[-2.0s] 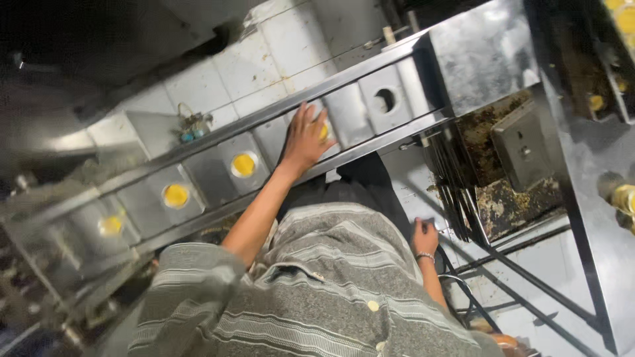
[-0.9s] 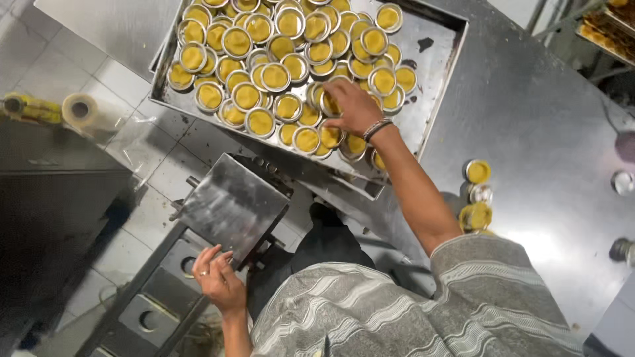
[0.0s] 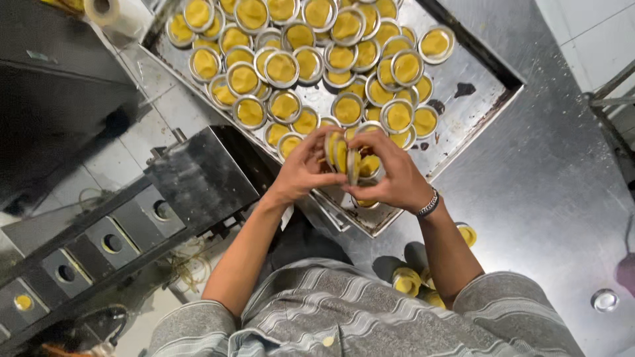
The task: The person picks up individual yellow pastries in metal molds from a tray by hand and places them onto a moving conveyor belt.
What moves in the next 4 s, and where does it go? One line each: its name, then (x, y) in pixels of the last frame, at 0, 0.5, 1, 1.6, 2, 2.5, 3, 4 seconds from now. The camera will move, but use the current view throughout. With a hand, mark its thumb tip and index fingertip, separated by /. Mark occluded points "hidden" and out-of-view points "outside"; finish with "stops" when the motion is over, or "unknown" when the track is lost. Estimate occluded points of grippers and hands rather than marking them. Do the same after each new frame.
stack of pastry molds: (339, 155) (338, 172) (326, 167) (311, 192) (284, 218) (262, 229) stops
stack of pastry molds: hidden hidden hidden hidden (400, 118) (379, 123) (409, 68) (383, 100)
left hand: (345, 184)/(336, 126) (342, 199)/(331, 152) (340, 197)/(333, 154) (312, 198)/(331, 176) (290, 218)/(308, 203) (264, 226)/(279, 217) (261, 229)/(273, 220) (257, 226)/(271, 216)
right hand: (344, 193)/(349, 147) (336, 199)/(329, 157) (339, 198)/(349, 159) (365, 167)/(369, 133) (396, 141)/(386, 110) (389, 155)/(372, 118) (417, 98)/(404, 56) (398, 114)/(382, 77)

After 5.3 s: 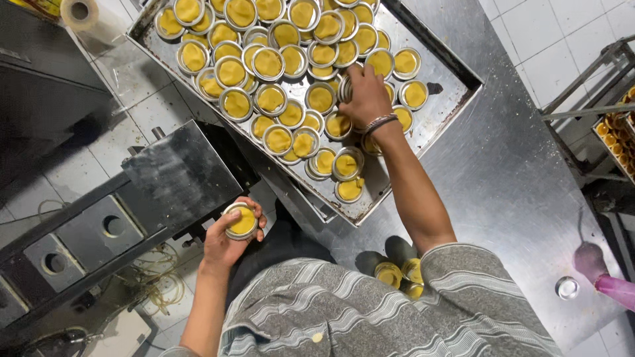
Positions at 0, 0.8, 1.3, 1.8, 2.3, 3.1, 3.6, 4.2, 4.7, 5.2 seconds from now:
stack of pastry molds: (240, 220) (225, 222) (214, 225) (196, 228) (74, 286) outside outside outside outside outside
stack of pastry molds: (346, 89) (403, 38) (397, 64) (370, 89) (306, 124) (96, 243) outside (36, 260) (57, 265) (88, 242)
left hand: (238, 219)/(253, 210) (222, 221)/(234, 212) (209, 223)/(223, 215) (189, 228)/(206, 213) (43, 290)/(82, 271) outside outside outside outside outside
right hand: (341, 113)/(350, 81) (384, 62)/(400, 34) (388, 86)/(402, 58) (371, 94)/(377, 87) (286, 125)/(290, 111) (112, 247)/(89, 233) (0, 312)/outside (56, 273)/(26, 260) (67, 268)/(46, 261) (90, 257)/(80, 235)

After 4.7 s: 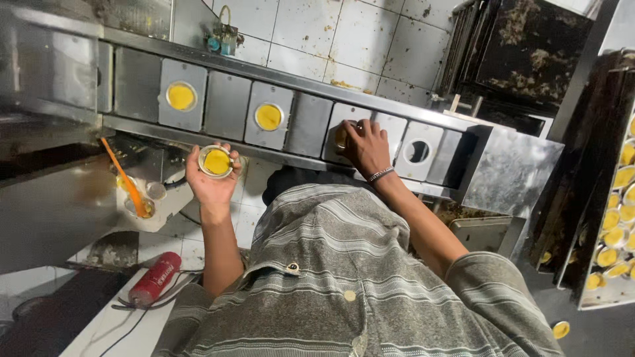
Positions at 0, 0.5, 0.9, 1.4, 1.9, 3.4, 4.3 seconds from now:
stack of pastry molds: (215, 161) (223, 149) (222, 146) (229, 140) (246, 145) (249, 132) (204, 118)
stack of pastry molds: (346, 137) (382, 142) (355, 146) (346, 128) (387, 148) (379, 151) (300, 120)
yellow pastry in metal mold: hidden hidden hidden (328, 132) (297, 126) (297, 126) hidden
left hand: (195, 152)/(217, 150) (205, 137)/(226, 139) (206, 131)/(229, 131) (217, 129)/(236, 130) (242, 126)/(256, 133) (243, 116)/(257, 122) (189, 99)/(213, 102)
right hand: (348, 146)/(345, 128) (364, 152)/(385, 132) (354, 153)/(361, 128) (339, 146)/(353, 124) (368, 158)/(390, 136) (386, 141)/(384, 140) (302, 123)/(300, 108)

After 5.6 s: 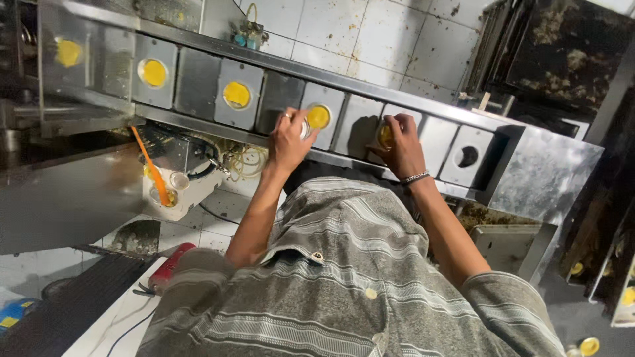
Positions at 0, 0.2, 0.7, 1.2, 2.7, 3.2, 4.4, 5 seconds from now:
stack of pastry molds: (300, 127) (300, 114) (308, 120) (323, 126) (337, 122) (338, 123) (339, 130) (342, 132)
stack of pastry molds: (387, 133) (386, 136) (352, 125) (356, 133) hidden hidden hidden hidden
left hand: (319, 135)/(307, 118) (312, 113)/(307, 111) (298, 104)/(316, 111) (327, 117)/(330, 119) (343, 111)/(345, 99) (349, 120)/(351, 105) (356, 136)/(351, 117) (354, 145)/(357, 112)
right hand: (373, 155)/(386, 123) (375, 160)/(390, 125) (341, 144)/(352, 110) (353, 158)/(358, 117) (348, 114)/(343, 110) (351, 116)/(349, 112) (354, 119)/(350, 131) (344, 126)/(347, 137)

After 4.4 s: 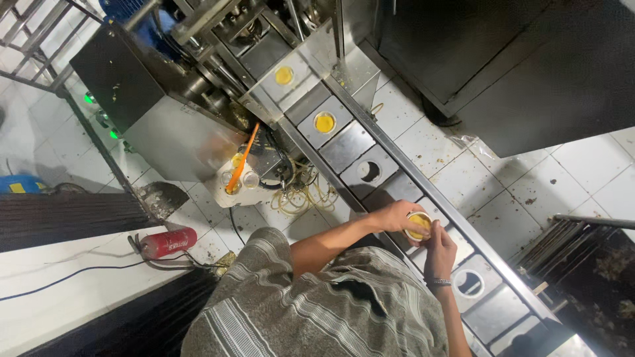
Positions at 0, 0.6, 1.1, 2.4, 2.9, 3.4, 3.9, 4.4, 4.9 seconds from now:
stack of pastry molds: (418, 226) (421, 229) (424, 233) (431, 231) (432, 233) (430, 234) (425, 232) (374, 196) (370, 163)
left hand: (432, 239)/(432, 222) (426, 244)/(440, 222) (420, 245)/(438, 223) (419, 248)/(443, 221) (421, 253)/(444, 223) (424, 257)/(445, 225) (421, 254)/(440, 223) (377, 214)/(380, 187) (375, 180)/(371, 153)
right hand: (435, 225)/(425, 232) (428, 225)/(423, 235) (426, 227)/(423, 234) (429, 229)/(423, 236) (437, 228)/(429, 243) (443, 231)/(436, 241) (437, 232)/(427, 230) (447, 246)/(427, 251) (464, 271)/(440, 269)

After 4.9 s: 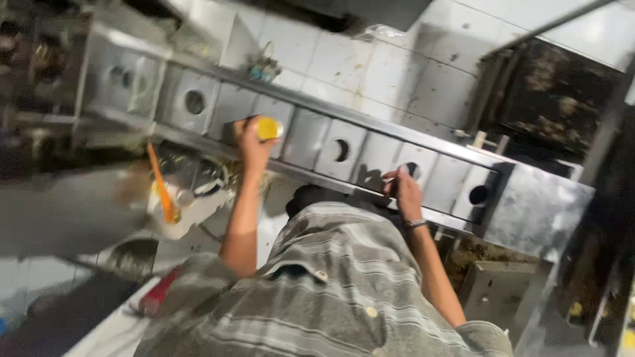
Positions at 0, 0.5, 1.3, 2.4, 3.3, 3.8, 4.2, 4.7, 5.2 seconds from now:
stack of pastry molds: (266, 128) (234, 125) hidden hidden hidden hidden hidden hidden hidden
left hand: (282, 141)/(261, 118) (240, 117)/(234, 112) (572, 218)/(590, 208) outside outside outside (622, 304)/outside (615, 305)/outside outside
right hand: (402, 171)/(384, 181) (416, 206)/(399, 212) outside outside (630, 305)/outside (626, 309)/outside (626, 308)/outside (632, 305)/outside outside

